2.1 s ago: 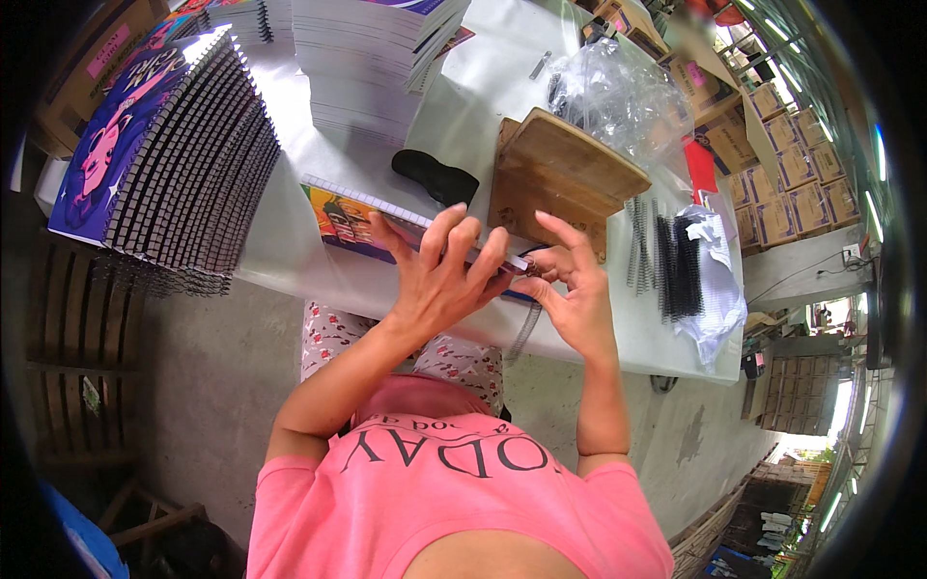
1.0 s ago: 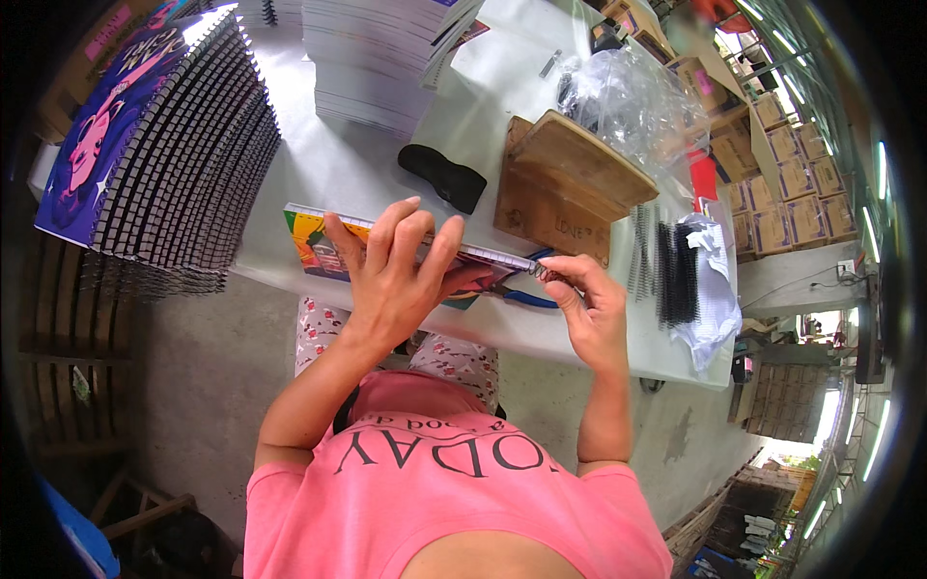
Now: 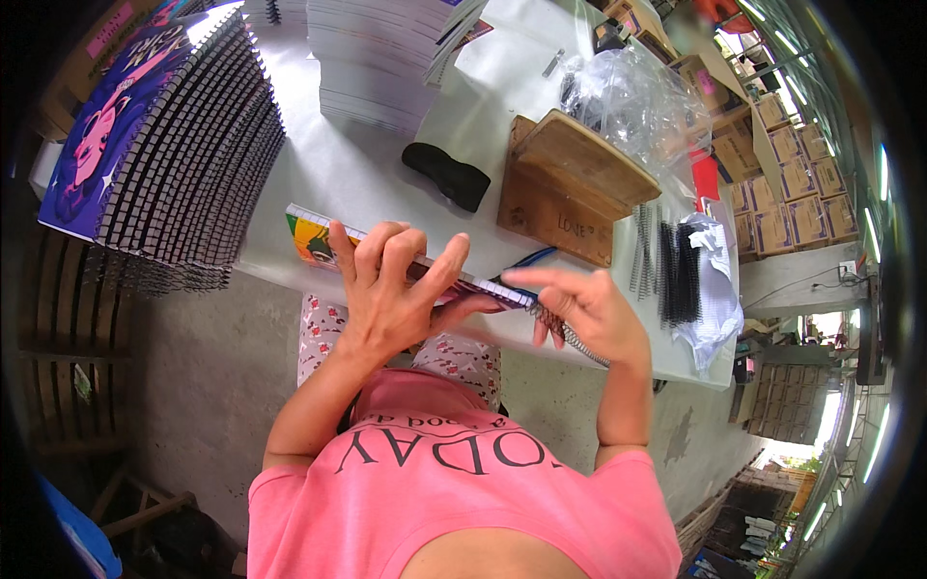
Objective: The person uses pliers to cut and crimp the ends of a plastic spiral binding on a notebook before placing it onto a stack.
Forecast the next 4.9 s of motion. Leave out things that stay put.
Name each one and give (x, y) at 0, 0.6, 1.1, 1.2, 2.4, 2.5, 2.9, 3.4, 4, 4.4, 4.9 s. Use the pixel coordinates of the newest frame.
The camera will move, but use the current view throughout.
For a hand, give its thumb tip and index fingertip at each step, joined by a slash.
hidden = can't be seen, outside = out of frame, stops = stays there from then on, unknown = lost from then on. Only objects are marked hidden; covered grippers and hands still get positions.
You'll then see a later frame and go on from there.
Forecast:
colorful Glam Girl notebook: (410, 265) (402, 276) (408, 271) (408, 269) (413, 273) (414, 276) (429, 273) (440, 265) (442, 262) (445, 276) (410, 241)
black spiral coil: (568, 333) (520, 346) (542, 326) (552, 341) (540, 337) (522, 327) (511, 307) (502, 284) (460, 246) (454, 262) (416, 206)
black rubber sole-shaped pad: (446, 174) (464, 172) (565, 311) (558, 273) (502, 287) (564, 300) (519, 244) (536, 238) (433, 193) (399, 243) (481, 166)
left hand: (485, 300)/(452, 255) (468, 314)/(433, 286) (489, 301)/(446, 278) (487, 301)/(449, 271) (451, 301)/(384, 263) (454, 299)/(386, 259) (455, 285)/(396, 236) (441, 274)/(379, 212) (416, 244)/(337, 181) (411, 253)/(333, 189) (333, 200)/(327, 207)
right hand: (541, 292)/(524, 273) (489, 198)/(476, 166) (534, 277)/(527, 269) (535, 277)/(529, 268) (495, 274)/(488, 266) (493, 276)/(486, 266) (510, 257)/(500, 246) (477, 231)/(457, 212) (451, 209)/(420, 181) (406, 211)/(381, 190) (516, 259)/(531, 214)

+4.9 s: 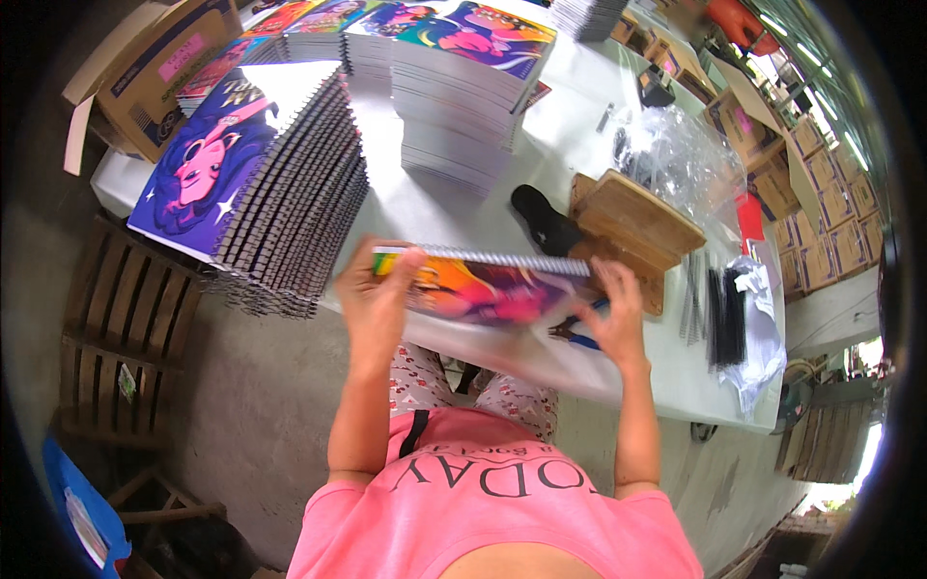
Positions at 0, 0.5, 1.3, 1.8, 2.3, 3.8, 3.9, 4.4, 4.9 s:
colorful Glam Girl notebook: (481, 289) (455, 231) (477, 231) (492, 254) (235, 154) (219, 143) stops
colorful Glam Girl notebook: (475, 36) (475, 36) (475, 36) (475, 36) (475, 36) (475, 36) (475, 36) (498, 46) (577, 19)
black spiral coil: (490, 259) (483, 231) (504, 225) (494, 209) (130, 81) (160, 144) stops
blue-handled pliers: (577, 331) (587, 339) (493, 348) (581, 321) hidden (581, 324) stops
left hand: (422, 251)/(414, 257) (455, 274)/(443, 245) (444, 293)/(461, 257) (395, 263)/(364, 235) (119, 204)/(88, 187) (480, 43)/(392, 18) (443, 24)/(390, 31) (424, 37)/(432, 50) (475, 58)/(438, 33)
right hand: (574, 307)/(588, 265) (582, 357)/(595, 323) (488, 363)/(478, 311) (561, 330)/(586, 293) (421, 58)/outside (559, 41)/(575, 46) (548, 59)/(551, 64) (544, 70)/(538, 81) (629, 40)/(634, 15)

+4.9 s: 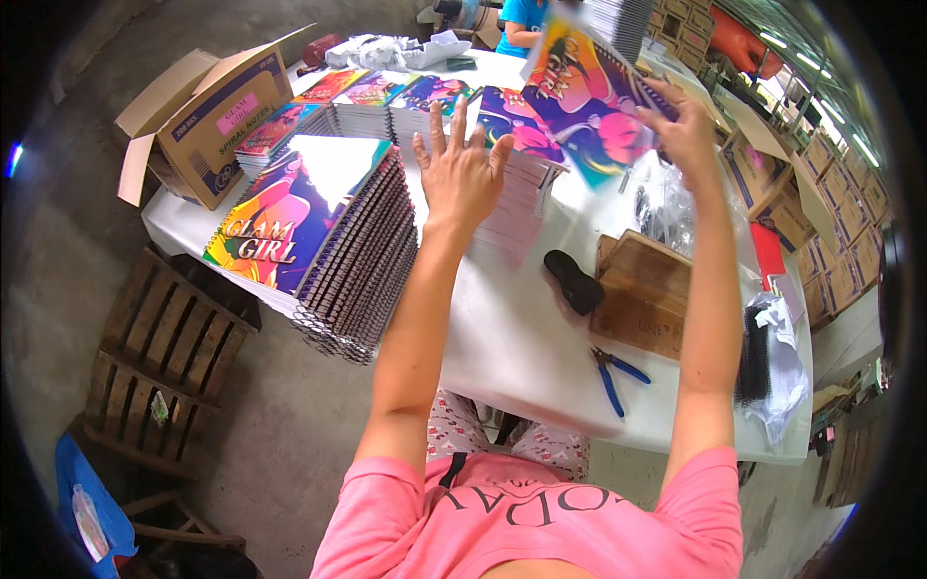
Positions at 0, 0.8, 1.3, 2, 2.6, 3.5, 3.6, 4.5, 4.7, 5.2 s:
colorful Glam Girl notebook: (594, 98) (530, 362) (548, 364) (556, 351) (551, 353) (541, 356) (532, 361) (533, 365) (528, 364) (511, 365)
black spiral coil: hidden hidden hidden (746, 339) (644, 381) (644, 420) (625, 432) (650, 417) (640, 417) (614, 402)
black rubber sole-shaped pad: (574, 282) (574, 282) (574, 282) (574, 282) (574, 282) (574, 282) (574, 282) (635, 382) (605, 368) (636, 377)
left hand: (513, 142)/(481, 117) (496, 369)/(456, 332) (571, 378)/(572, 365) (574, 375)/(597, 357) (586, 380)/(599, 361) (582, 395)/(568, 375) (574, 402)/(560, 384) (593, 397)/(557, 380) (588, 400)/(556, 383) (594, 407)/(568, 339)
right hand: (639, 111)/(641, 85) (563, 394)/(583, 354) (663, 366)/(671, 343) (756, 323)/(755, 291) (631, 386)/(632, 369) (639, 337)/(629, 327) (607, 303)/(601, 275) (617, 374)/(617, 364) (602, 365)/(597, 355) (596, 371)/(593, 365)

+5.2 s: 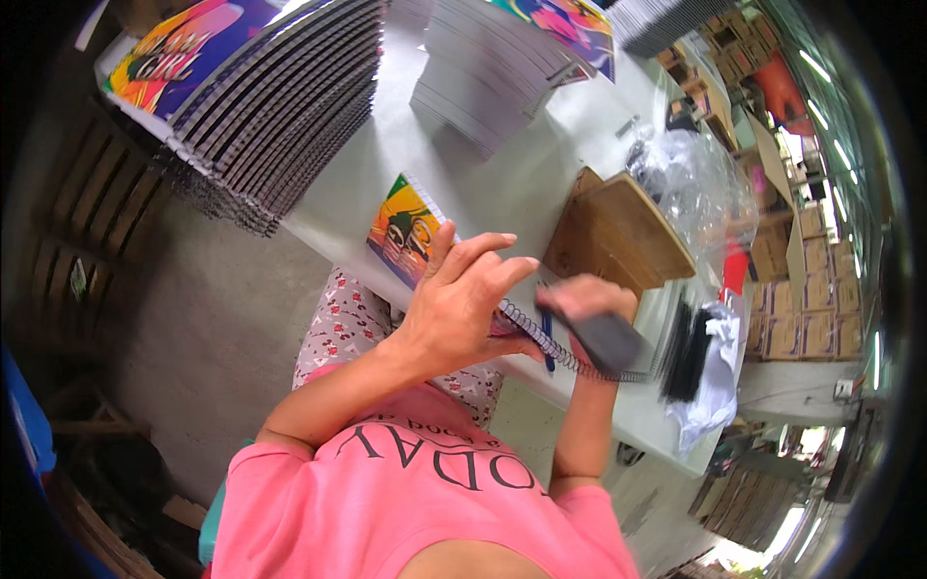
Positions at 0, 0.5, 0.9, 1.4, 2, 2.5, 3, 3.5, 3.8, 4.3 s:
colorful Glam Girl notebook: (452, 275) (478, 289) (494, 299) (498, 292) (512, 295) (452, 161) (459, 177) (488, 193) (487, 212) (402, 116)
black spiral coil: (565, 358) (540, 324) (558, 327) (545, 321) (529, 281) (483, 173) (481, 182) (503, 188) (495, 167) (367, 16)
black rubber sole-shaped pad: (600, 336) (590, 353) (592, 307) (539, 288) (531, 219) (632, 284) stops
blue-handled pliers: (547, 336) (547, 336) (547, 336) (547, 336) (547, 336) (547, 336) (505, 297) (459, 328) (539, 301) (558, 313)
left hand: (535, 352)/(532, 261) (510, 305)/(472, 249) (505, 304)/(468, 248) (505, 288)/(450, 190) (493, 256)/(439, 205) (443, 229)/(434, 198) (438, 232)/(435, 201) (434, 240)/(446, 213) (398, 191)/(357, 143) (156, 198)/(58, 160)
right hand: (549, 310)/(550, 303) (551, 307)/(546, 301) (547, 283)/(543, 270) (526, 268)/(512, 243) (552, 230)/(544, 208) (552, 318)/(588, 285) (487, 325)/(500, 277) (478, 325)/(464, 279) (524, 321)/(540, 289) (577, 149)/(613, 96)

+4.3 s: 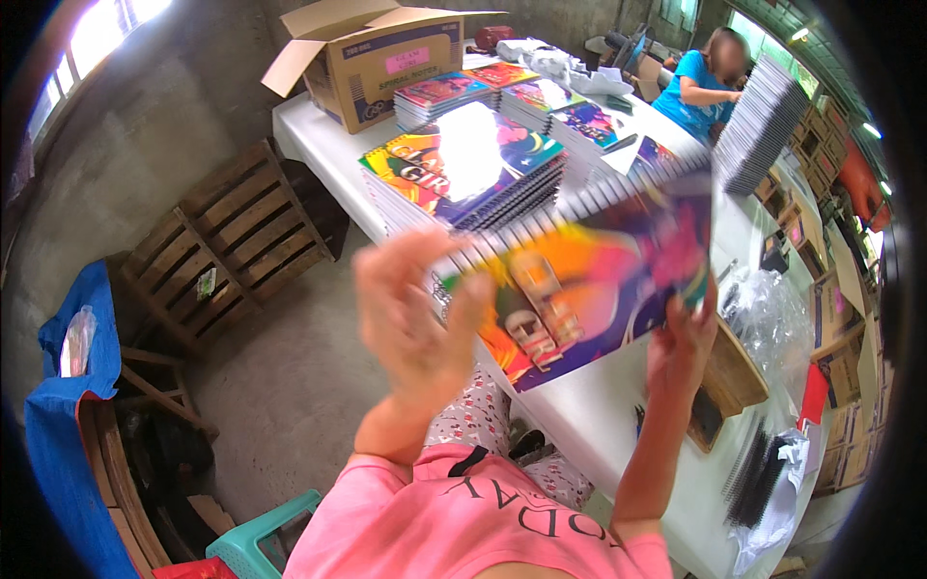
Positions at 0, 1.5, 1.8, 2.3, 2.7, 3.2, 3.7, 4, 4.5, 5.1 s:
colorful Glam Girl notebook: (587, 275) (474, 160) stops
colorful Glam Girl notebook: (645, 156) (645, 156) (678, 184) (704, 197) (732, 240) (711, 188) (598, 370) (615, 386) (612, 384) (619, 374)
black spiral coil: (572, 211) (514, 193) stops
left hand: (487, 281)/(419, 224) (374, 288)/(347, 238) (659, 159)/(632, 127) (659, 146)/(638, 154) (675, 249)/(661, 171) (633, 265)/(633, 202) (551, 370)/(521, 302) (566, 377)/(548, 324) (624, 415)/(635, 388) (627, 420)/(636, 391)
right hand: (672, 298)/(699, 258) (631, 187)/(658, 153) (712, 206)/(701, 215) (704, 223)/(698, 220) (754, 279)/(765, 256) (714, 199)/(722, 185) (631, 418)/(635, 390) (611, 419)/(647, 403) (591, 430)/(613, 418) (763, 421)/(769, 411)

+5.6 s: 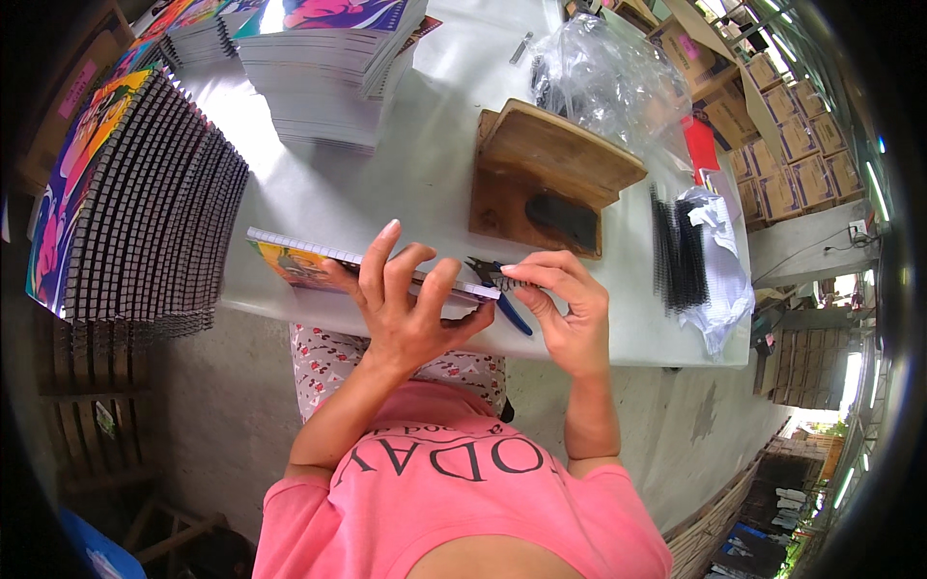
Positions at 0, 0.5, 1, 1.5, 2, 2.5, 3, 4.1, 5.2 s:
colorful Glam Girl notebook: (374, 275) (373, 271) (379, 279) (379, 273) (384, 270) (385, 273) (375, 272) (353, 262) (404, 275)
black spiral coil: (514, 284) (517, 306) (533, 317) (533, 327) (545, 315) (535, 340) (540, 321) (540, 325) (453, 262)
black rubber sole-shaped pad: (562, 221) (562, 221) (562, 221) (562, 221) (562, 221) (557, 223) (521, 288) (488, 301) (476, 211)
left hand: (479, 290)/(452, 268) (486, 291)/(456, 259) (463, 300)/(430, 268) (460, 298)/(417, 282) (469, 295)/(423, 272) (472, 303)/(414, 283) (473, 302)/(406, 287) (470, 297)/(408, 230) (401, 265)/(318, 210)
right hand: (518, 291)/(512, 269) (514, 308)/(500, 288) (523, 305)/(516, 267) (557, 257)/(545, 221) (539, 299)/(526, 278) (577, 238)/(557, 212) (506, 283)/(501, 271) (480, 268)/(450, 269) (434, 229)/(394, 215)

